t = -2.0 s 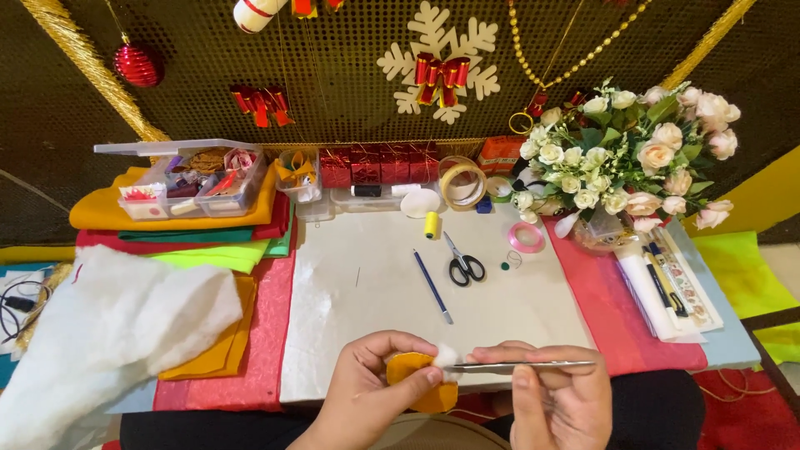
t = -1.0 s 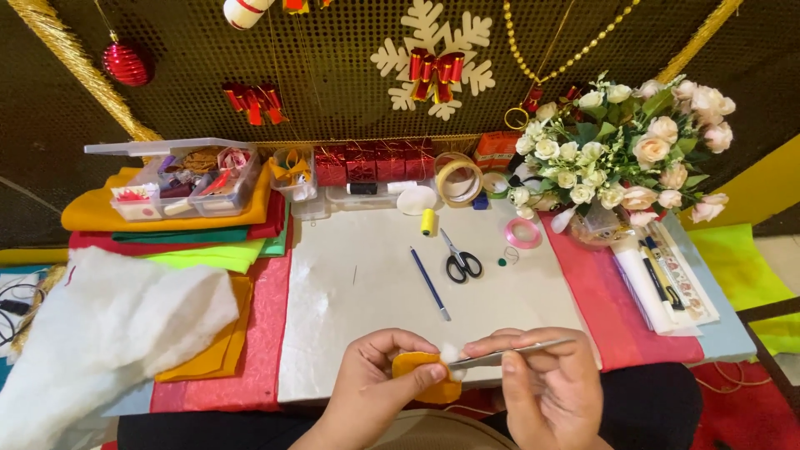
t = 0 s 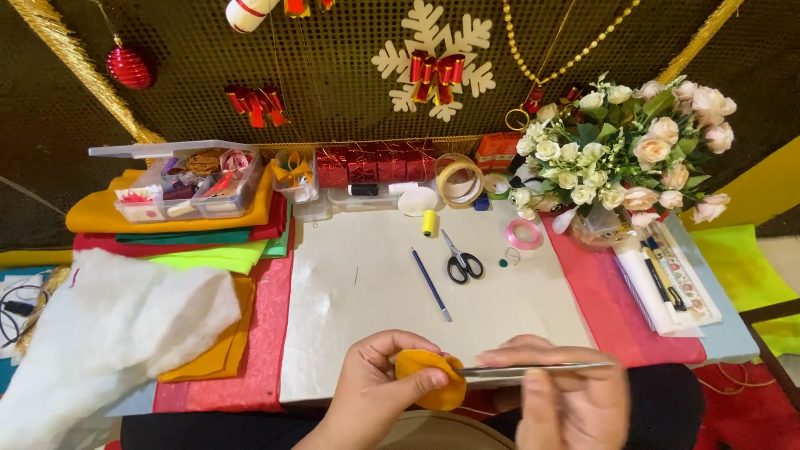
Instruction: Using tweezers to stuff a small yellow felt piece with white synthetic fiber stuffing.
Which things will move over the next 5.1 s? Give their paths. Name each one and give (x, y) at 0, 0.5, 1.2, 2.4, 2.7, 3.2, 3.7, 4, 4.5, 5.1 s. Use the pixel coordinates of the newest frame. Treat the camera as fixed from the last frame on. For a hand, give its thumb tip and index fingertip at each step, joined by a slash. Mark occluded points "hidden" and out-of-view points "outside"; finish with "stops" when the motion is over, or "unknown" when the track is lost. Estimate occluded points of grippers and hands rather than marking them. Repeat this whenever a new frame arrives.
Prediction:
small round yellow felt piece: (430, 379) (427, 384) (374, 310) (351, 293) stops
metal tweezers: (535, 369) (512, 346) (542, 292) (386, 299) (390, 318) (430, 299) (438, 286) (430, 298) (416, 319) (424, 314)
large sheet of white fiber stuffing: (108, 337) (108, 337) (108, 337) (181, 339) (182, 336) (192, 349) (191, 353) (176, 349) (188, 351) (184, 352)
small tuft of white stuffing: hidden hidden hidden hidden hidden hidden hidden (452, 261) (444, 276) (434, 296)
left hand: (445, 374)/(439, 355) (441, 368)/(442, 347) (391, 307)/(382, 282) (316, 341)/(304, 323) (368, 347)/(354, 305) (360, 356)/(330, 366) (352, 362)/(328, 370) (303, 360)/(285, 360) (351, 370)/(345, 369) (331, 364)/(315, 371)
right hand: (531, 363)/(517, 360) (520, 347)/(517, 338) (565, 289)/(558, 277) (370, 318)/(355, 293) (373, 328)/(366, 324) (404, 312)/(404, 314) (409, 297)/(413, 300) (455, 265)/(458, 268) (383, 333)/(383, 340) (427, 316)/(415, 291)

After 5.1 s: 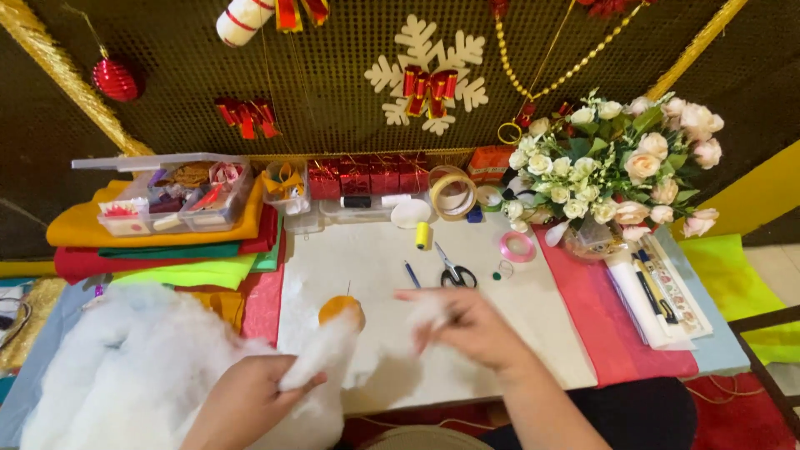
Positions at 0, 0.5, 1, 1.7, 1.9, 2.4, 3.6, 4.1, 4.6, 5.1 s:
metal tweezers: (417, 334) (426, 330) (435, 338) (447, 350) (449, 346) hidden (456, 360) (462, 366) (465, 365) (430, 346)
large sheet of white fiber stuffing: (169, 375) (183, 381) (83, 334) (145, 361) stops
small tuft of white stuffing: (428, 315) (477, 278) (520, 246) (423, 348) (413, 344) (399, 334) (420, 355) (423, 364) (415, 351) (416, 381)
left hand: (322, 384)/(305, 391) (355, 400)/(326, 409) (59, 296)/(56, 303) (422, 380)/(419, 333) (394, 352)/(399, 338) (408, 350)/(400, 329) (410, 361)/(407, 351) (425, 375)/(422, 345) (414, 363)/(406, 349) (423, 383)/(417, 361)
right hand: (421, 336)/(408, 309) (388, 340)/(391, 347) (504, 264)/(515, 269) (410, 358)/(421, 351) (413, 361)/(423, 365) (414, 366)/(414, 349) (418, 371)/(429, 363) (420, 371)/(426, 368) (426, 360)/(426, 345) (416, 356)/(419, 355)

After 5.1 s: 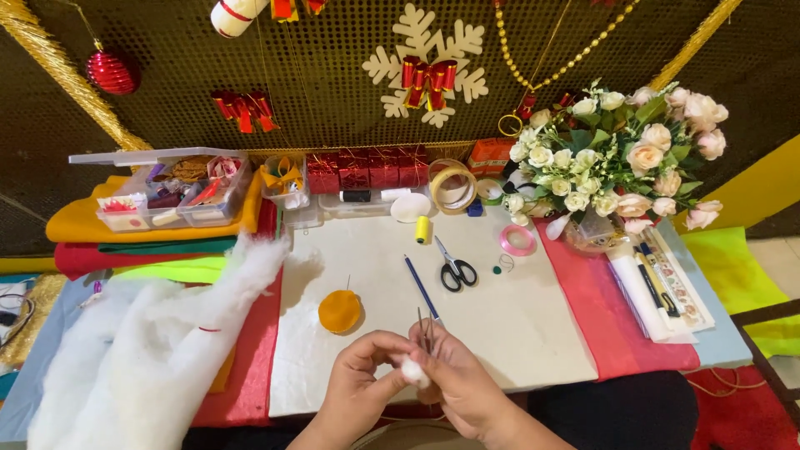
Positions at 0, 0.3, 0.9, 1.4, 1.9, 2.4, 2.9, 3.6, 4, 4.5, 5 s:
metal tweezers: (426, 335) (444, 319) (454, 362) (451, 356) (446, 375) (443, 382) (441, 375) (455, 361) (448, 358) (461, 358) (468, 383)
small tuft of white stuffing: (412, 370) (405, 346) (394, 330) (408, 333) (414, 360) (413, 363) (409, 354) (407, 352) (412, 352) (409, 348) (421, 393)
left hand: (419, 372)/(413, 350) (409, 355)/(400, 354) (395, 334)/(382, 338) (402, 342)/(401, 337) (410, 370)/(411, 327) (412, 368)/(410, 359) (405, 355)/(409, 350) (402, 344)/(412, 336) (410, 360)/(418, 343) (414, 354)/(417, 346) (424, 392)/(429, 390)
right hand: (412, 346)/(415, 344) (431, 329)/(437, 327) (438, 364)/(436, 351) (436, 358)/(432, 348) (436, 373)/(441, 379) (429, 377)/(437, 384) (431, 369)/(430, 375) (444, 370)/(440, 348) (444, 360)/(440, 347) (448, 366)/(440, 348) (446, 393)/(439, 383)

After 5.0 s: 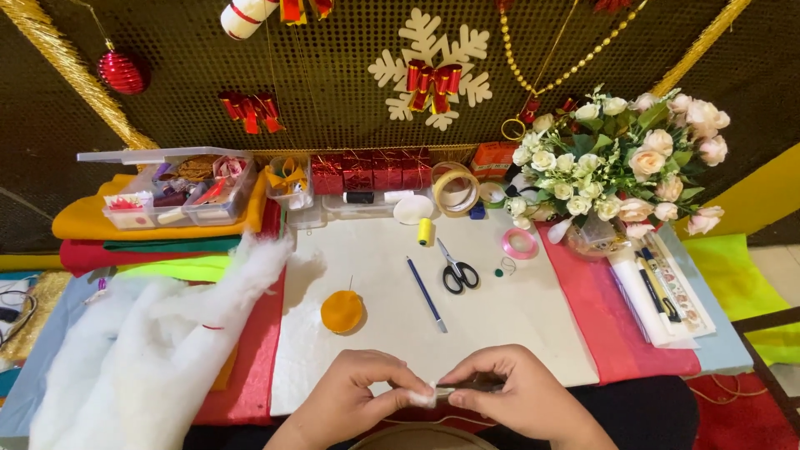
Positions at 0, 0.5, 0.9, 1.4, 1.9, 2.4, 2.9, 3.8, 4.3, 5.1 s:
small round yellow felt piece: (342, 311) (342, 311) (352, 313) (391, 343) (397, 348) (392, 357) (394, 362) (410, 375) (398, 360) (413, 379)
metal tweezers: (469, 386) (489, 358) (486, 353) (483, 363) (478, 360) (471, 366) (470, 369) (443, 377) (502, 345) (478, 357)
small tuft of white stuffing: (422, 396) (437, 347) (437, 336) (430, 344) (428, 333) (424, 346) (421, 347) hidden hidden hidden
left hand: (425, 394)/(430, 392) (379, 343)/(349, 284) (359, 337)/(347, 299) (397, 364)/(400, 323) (410, 354)/(405, 331) (403, 351)/(390, 326) (400, 350)/(398, 338) (432, 380)/(425, 360) (405, 357)/(401, 331) (417, 369)/(421, 344)
right hand: (447, 396)/(440, 386) (463, 360)/(459, 356) (461, 352)/(458, 347) (455, 361)/(450, 354) (452, 358)/(447, 349) (450, 365)/(443, 354) (444, 367)/(437, 360) (440, 380)/(435, 383) (512, 349)/(508, 336) (489, 359)/(493, 351)

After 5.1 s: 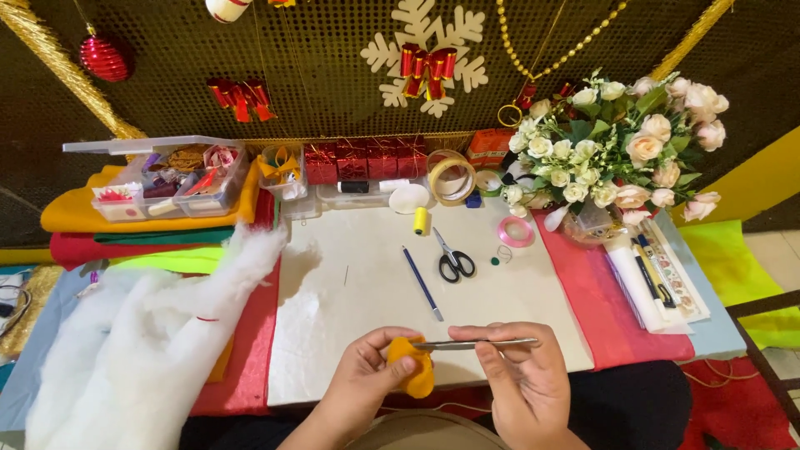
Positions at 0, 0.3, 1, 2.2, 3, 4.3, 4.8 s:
small round yellow felt piece: (410, 366) (410, 372) (414, 366) (411, 355) (391, 331) (376, 323) (376, 323)
metal tweezers: (475, 344) (469, 349) (481, 337) (487, 337) (503, 311) (389, 294) (412, 283)
large sheet of white fiber stuffing: (140, 342) (140, 342) (140, 342) (140, 342) (140, 342) (170, 347) (171, 349)
left hand: (415, 357)/(418, 332) (425, 367)/(424, 348) (401, 346)/(412, 314) (417, 348)/(424, 327) (406, 328)/(396, 319) (303, 314)/(332, 307) (321, 310)/(332, 305)
right hand: (486, 345)/(490, 337) (471, 351)/(474, 343) (484, 340)/(488, 335) (487, 342)/(492, 335) (515, 305)/(516, 298) (371, 304)/(377, 314) (391, 291)/(397, 304)

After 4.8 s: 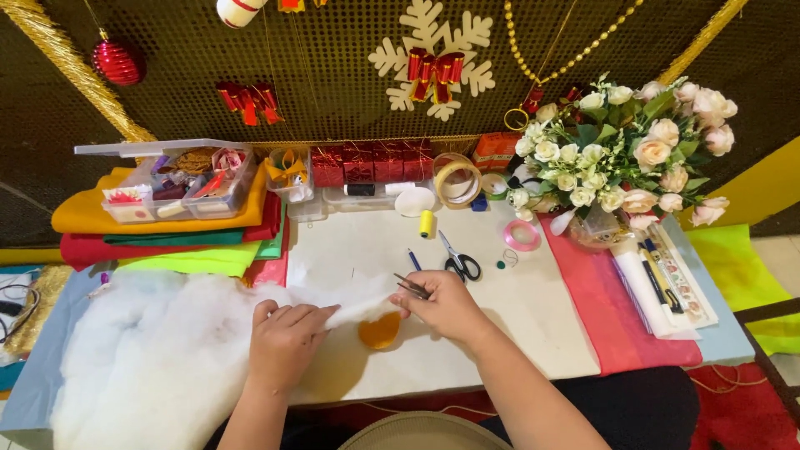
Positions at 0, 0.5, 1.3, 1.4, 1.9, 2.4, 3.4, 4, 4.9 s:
metal tweezers: (414, 288) (467, 251) (417, 293) (449, 273) (393, 314) (452, 269) (421, 292) (601, 242) (609, 274)
large sheet of white fiber stuffing: (175, 354) (148, 350) (176, 353) (157, 353) (179, 353) (172, 358) (170, 360) (162, 358) (154, 341)
small tuft of white stuffing: hidden hidden hidden hidden hidden hidden hidden (539, 228) (560, 245)
left hand: (323, 314)/(335, 309) (263, 318)/(286, 304) (292, 321)/(328, 316) (281, 321)/(312, 313) (315, 322)/(325, 326) (307, 312)/(317, 326) (312, 313)/(329, 323) (270, 325)/(258, 299) (221, 329)/(185, 290)
right hand: (393, 296)/(400, 309) (443, 260)/(439, 261) (403, 294)/(404, 304) (425, 274)/(428, 285) (383, 323)/(382, 322) (433, 271)/(432, 278) (394, 305)/(392, 306) (549, 233)/(566, 225) (569, 257)/(587, 247)

